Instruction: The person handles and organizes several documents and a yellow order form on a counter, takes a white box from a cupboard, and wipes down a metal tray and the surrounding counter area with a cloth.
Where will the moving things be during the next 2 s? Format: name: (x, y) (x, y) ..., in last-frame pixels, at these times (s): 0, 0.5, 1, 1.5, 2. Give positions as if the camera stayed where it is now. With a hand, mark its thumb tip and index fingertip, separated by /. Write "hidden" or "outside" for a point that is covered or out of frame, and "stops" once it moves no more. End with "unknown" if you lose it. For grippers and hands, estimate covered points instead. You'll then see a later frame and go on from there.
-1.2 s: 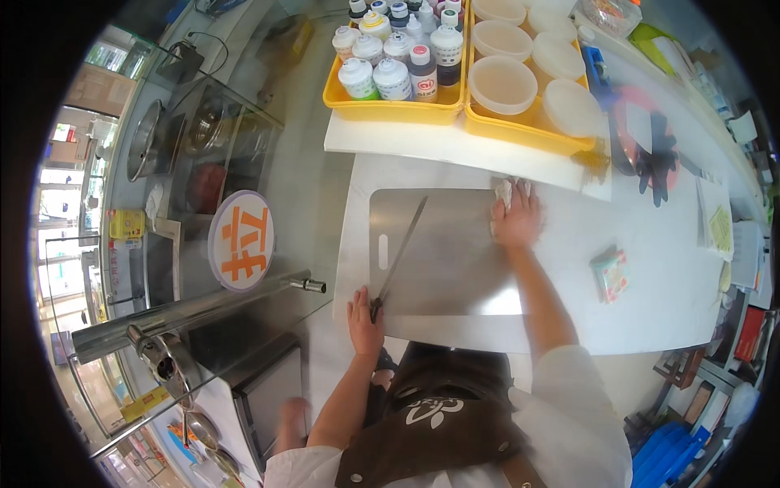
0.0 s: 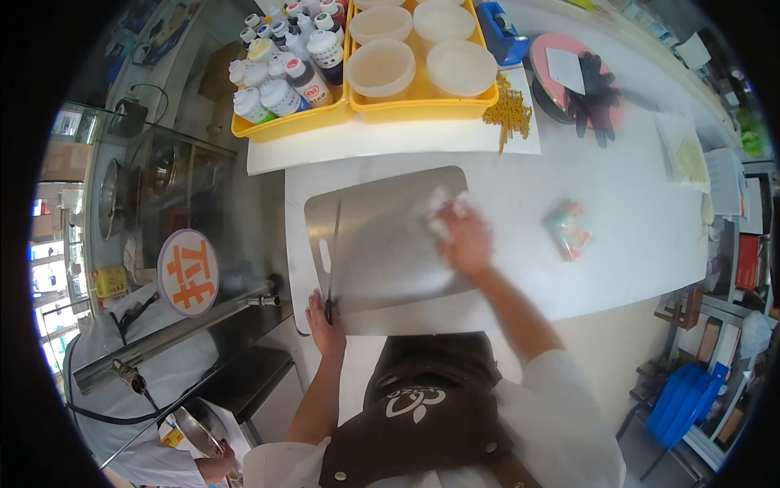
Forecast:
metal cutting board tray: (391, 239) (388, 228) (368, 216) (377, 208) (377, 209)
long knife with black handle: (334, 259) (351, 222) (384, 232) (363, 208) (321, 309)
white wiping cloth: (452, 216) (460, 197) (436, 182) (481, 190) (365, 267)
left hand: (333, 310)/(318, 292) (335, 280)/(328, 279) (357, 284)/(348, 279) (343, 251)/(335, 249) (332, 364)/(328, 363)
right hand: (441, 243)/(439, 217) (445, 221)/(447, 193) (421, 199)/(425, 170) (480, 222)/(478, 193) (354, 304)/(343, 274)

